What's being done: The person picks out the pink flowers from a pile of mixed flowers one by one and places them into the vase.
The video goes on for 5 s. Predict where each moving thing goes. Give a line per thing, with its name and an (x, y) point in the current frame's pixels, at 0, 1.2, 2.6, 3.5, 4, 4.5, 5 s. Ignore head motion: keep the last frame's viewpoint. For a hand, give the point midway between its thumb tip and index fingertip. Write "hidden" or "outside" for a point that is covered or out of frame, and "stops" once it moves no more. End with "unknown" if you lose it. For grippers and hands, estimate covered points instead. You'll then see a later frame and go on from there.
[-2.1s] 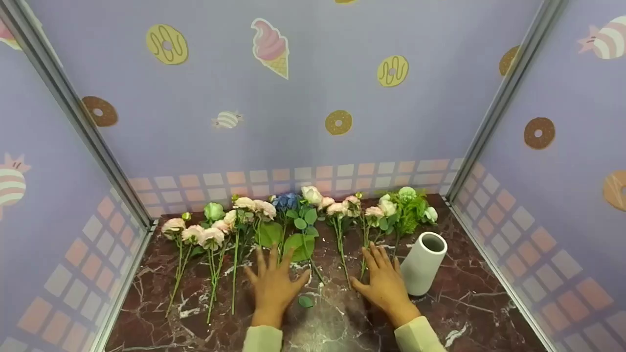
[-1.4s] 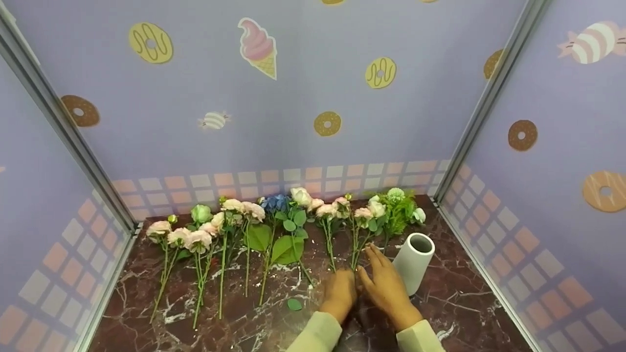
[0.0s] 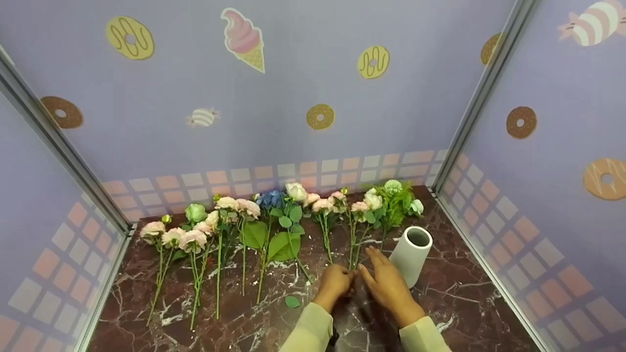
cream rose: (369, 217) (372, 208) (373, 205) (486, 174) (484, 179) (498, 180) (476, 176)
left hand: (351, 273) (352, 277) (349, 292) (340, 290) (334, 290) stops
right hand: (359, 253) (369, 242) (368, 213) (464, 176) (462, 183) (467, 180) (455, 182)

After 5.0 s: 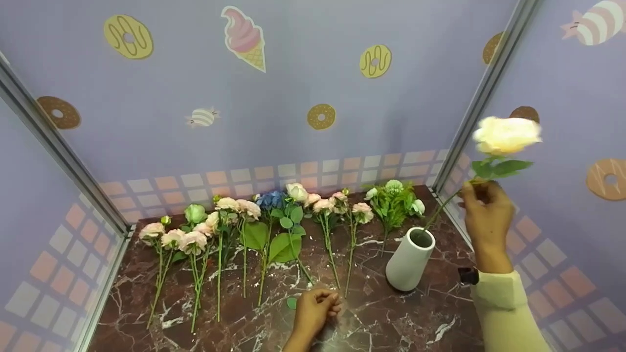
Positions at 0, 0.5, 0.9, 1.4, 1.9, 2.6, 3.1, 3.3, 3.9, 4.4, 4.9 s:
cream rose: (481, 174) (438, 199) (440, 206) stops
pink flower stem with two blooms and a bud: (353, 227) (353, 227) (353, 227) (353, 227) (352, 226) (352, 227) (361, 227) (362, 218) (391, 212) (388, 215) (403, 212)
left hand: (335, 291) (336, 293) (340, 284) (340, 282) (334, 281) (338, 281) (348, 288) (349, 290) (349, 294) (350, 296) (355, 294)
right hand: (459, 181) (427, 210) (420, 219) (417, 222) (434, 225) (423, 244) (382, 243) (374, 234) (372, 217) (380, 215) (398, 213)

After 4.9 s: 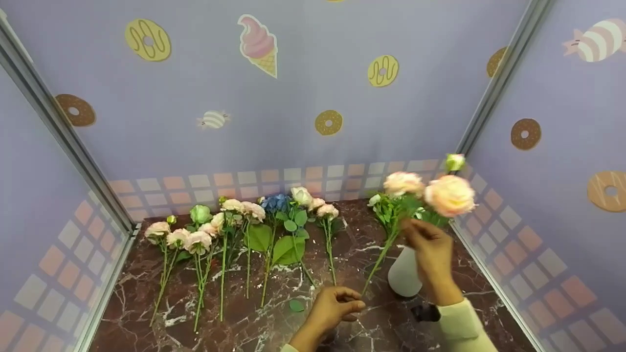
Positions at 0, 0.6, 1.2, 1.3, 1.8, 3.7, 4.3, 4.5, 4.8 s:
pink flower stem with two blooms and a bud: (408, 216) (524, 173) (478, 197) (470, 199) (434, 216) (409, 218) stops
left hand: (359, 297) (355, 291) (354, 294) (353, 294) (353, 295) (328, 282) (321, 288) (322, 288) (330, 288)
right hand: (403, 218) (509, 177) (463, 197) (459, 198) (437, 212) (376, 274) (373, 282) stops

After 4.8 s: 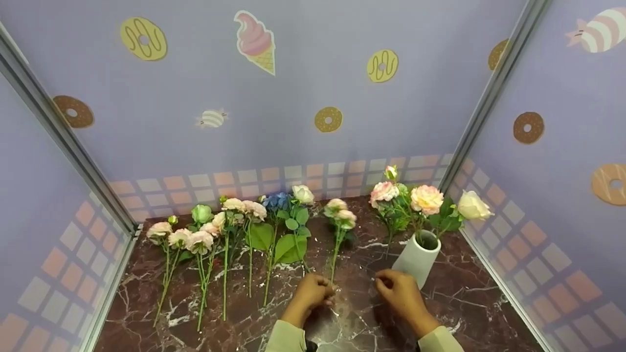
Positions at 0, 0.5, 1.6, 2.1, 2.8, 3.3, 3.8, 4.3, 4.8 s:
pink flower stem with two blooms: (339, 233) (342, 218) (346, 220) (353, 224) (471, 189) (479, 197) (487, 202) (487, 200) (454, 212)
left hand: (332, 286) (336, 295) (340, 303) (343, 304) (340, 299) stops
right hand: (372, 275) (358, 243) (341, 232) (349, 233) (449, 189) (464, 194) (467, 197) (466, 194) (439, 209)

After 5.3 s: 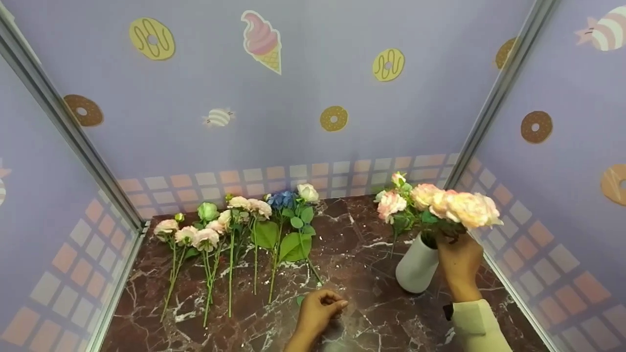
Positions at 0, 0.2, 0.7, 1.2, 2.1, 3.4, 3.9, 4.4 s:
pink flower stem with two blooms: (454, 225) (447, 228) (447, 228) (454, 241) stops
pale blush rose with round leaves: (303, 219) (303, 219) (303, 219) (303, 219) (307, 223) (332, 226) (346, 232) (350, 230)
left hand: (341, 298) (339, 298) (306, 283) (280, 267) (304, 265) (342, 286) (351, 293) (354, 292)
right hand: (438, 229) (436, 229) (434, 234) (417, 254) (366, 285) (340, 253) (351, 253) (356, 249)

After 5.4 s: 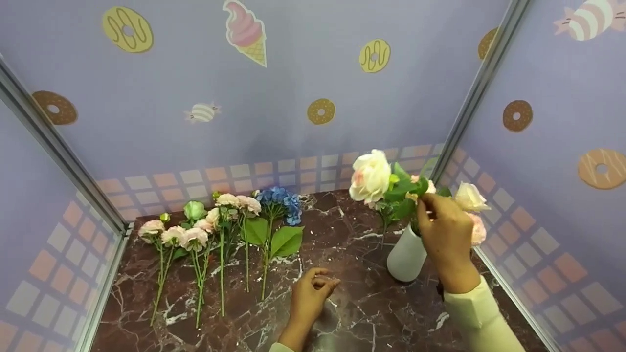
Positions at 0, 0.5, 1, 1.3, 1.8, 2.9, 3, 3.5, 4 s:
pale blush rose with round leaves: (399, 196) (389, 205) (391, 206) (390, 215) stops
pale pink flower stem: (246, 221) (246, 221) (246, 221) (246, 221) (246, 221) (246, 221) (244, 220) (248, 219) (269, 203)
left hand: (330, 272) (328, 272) (326, 273) (323, 273) (306, 270) (241, 273) (241, 275) (252, 268) (278, 271)
right hand: (418, 196) (410, 208) (409, 213) (408, 221) (411, 228) (361, 279) (358, 282) (350, 281) (324, 254)

